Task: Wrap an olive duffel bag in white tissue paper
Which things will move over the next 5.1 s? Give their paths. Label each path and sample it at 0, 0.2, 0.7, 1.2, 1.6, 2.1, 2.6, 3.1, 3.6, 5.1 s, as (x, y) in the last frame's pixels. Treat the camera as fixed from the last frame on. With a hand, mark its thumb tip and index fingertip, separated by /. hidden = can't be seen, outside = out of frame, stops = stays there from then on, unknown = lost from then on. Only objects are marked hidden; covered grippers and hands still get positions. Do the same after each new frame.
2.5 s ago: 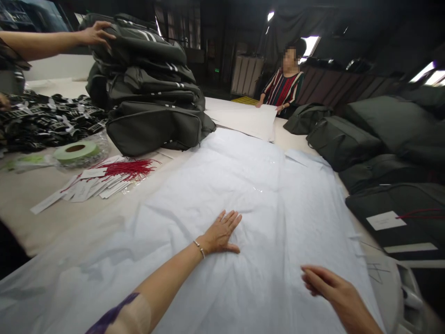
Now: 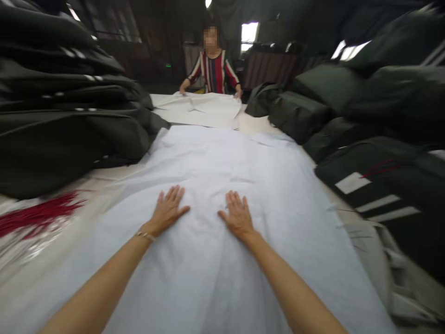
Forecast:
white tissue paper sheet: (191, 199) (182, 208) (162, 220) (123, 239) (112, 255) (132, 263) (129, 268) (146, 253) (115, 307) (122, 294)
right hand: (218, 212)/(225, 195) (226, 214)/(233, 197) outside/(207, 310) outside outside unknown

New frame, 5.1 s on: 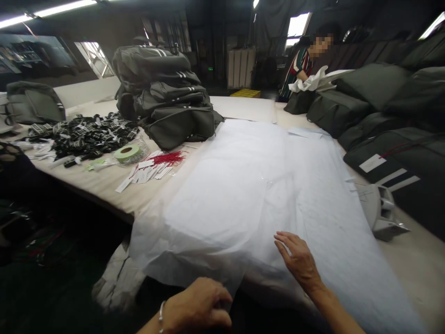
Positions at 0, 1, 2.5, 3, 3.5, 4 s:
white tissue paper sheet: (222, 184) (236, 167) (235, 169) (235, 175) stops
left hand: (227, 322)/(232, 301) (244, 172)/(240, 163) (241, 195)/(245, 179) (228, 247)/(242, 221) (226, 251)/(230, 250) (223, 249)/(223, 253)
right hand: (277, 244)/(274, 238) (271, 175)/(278, 170) (268, 214)/(273, 199) (266, 221)/(271, 208) (266, 234)/(270, 220) (267, 232)/(270, 217)

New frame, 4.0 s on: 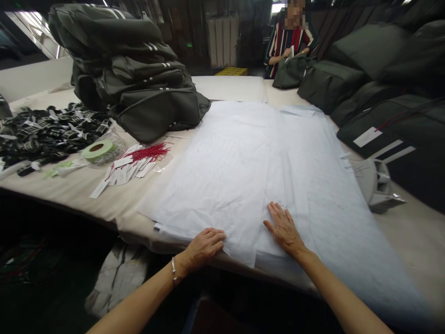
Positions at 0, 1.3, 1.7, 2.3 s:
white tissue paper sheet: (226, 162) (226, 152) (233, 149) (238, 150)
right hand: (266, 220)/(269, 204) (258, 137)/(262, 131) (255, 139)/(260, 135) (267, 207)/(262, 189)

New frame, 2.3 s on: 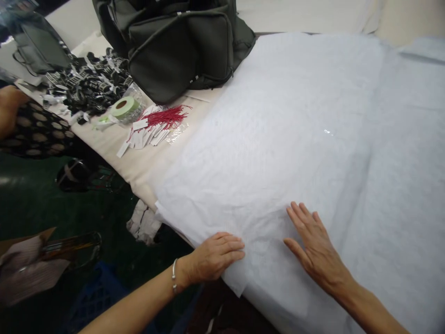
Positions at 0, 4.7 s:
white tissue paper sheet: (271, 135) (266, 156)
left hand: (232, 257)/(244, 256) (221, 282)/(240, 279)
right hand: (286, 238)/(288, 209) outside

